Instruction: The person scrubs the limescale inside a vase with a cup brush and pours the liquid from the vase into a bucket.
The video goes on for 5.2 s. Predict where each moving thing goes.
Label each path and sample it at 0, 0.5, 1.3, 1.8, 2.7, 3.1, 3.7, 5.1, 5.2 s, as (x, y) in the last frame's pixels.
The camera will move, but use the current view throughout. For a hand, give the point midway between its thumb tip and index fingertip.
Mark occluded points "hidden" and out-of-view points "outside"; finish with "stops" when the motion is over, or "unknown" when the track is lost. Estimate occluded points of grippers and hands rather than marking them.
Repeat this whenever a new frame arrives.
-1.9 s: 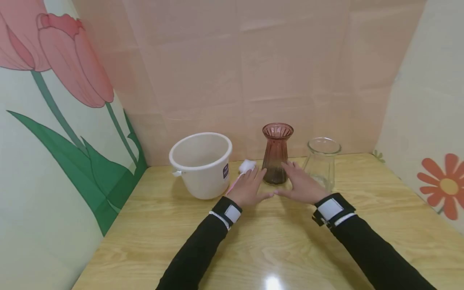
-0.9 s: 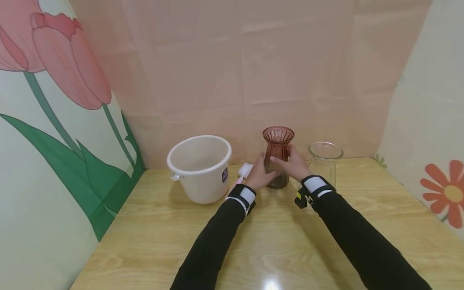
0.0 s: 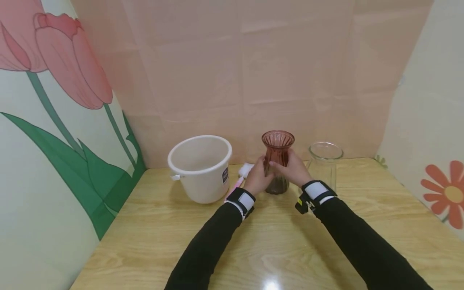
ribbed reddish glass vase: (277, 162) (275, 171) (269, 183) stops
pink cup brush with white sponge head: (241, 180) (241, 180) (241, 180) (241, 180) (241, 181) (242, 181) (243, 177) (239, 125) (243, 123)
left hand: (282, 163) (283, 174) (275, 185) (271, 187) (250, 195) (250, 197) (251, 187) (242, 119) (242, 115)
right hand: (288, 154) (287, 163) (279, 174) stops

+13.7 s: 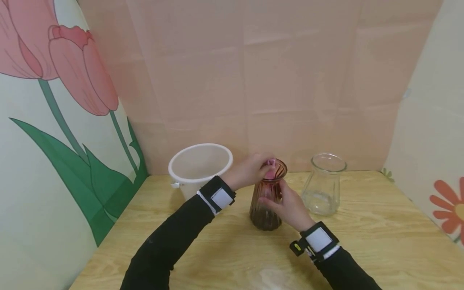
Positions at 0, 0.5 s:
left hand: (285, 168) (283, 153)

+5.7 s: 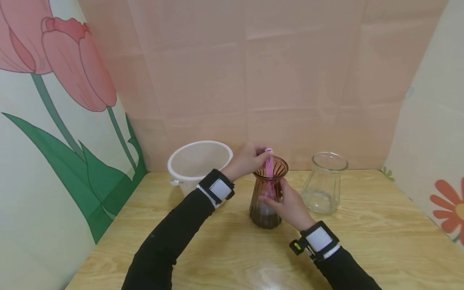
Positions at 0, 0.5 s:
pink cup brush with white sponge head: (270, 177) (266, 164)
left hand: (283, 157) (279, 140)

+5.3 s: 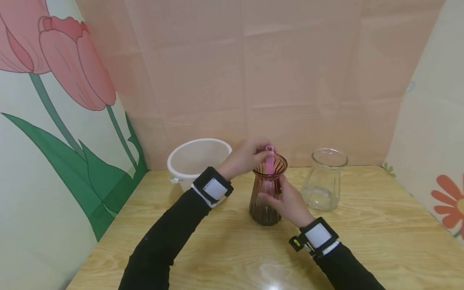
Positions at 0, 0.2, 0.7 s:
pink cup brush with white sponge head: (270, 171) (268, 166) (264, 155)
left hand: (285, 153) (283, 148) (278, 135)

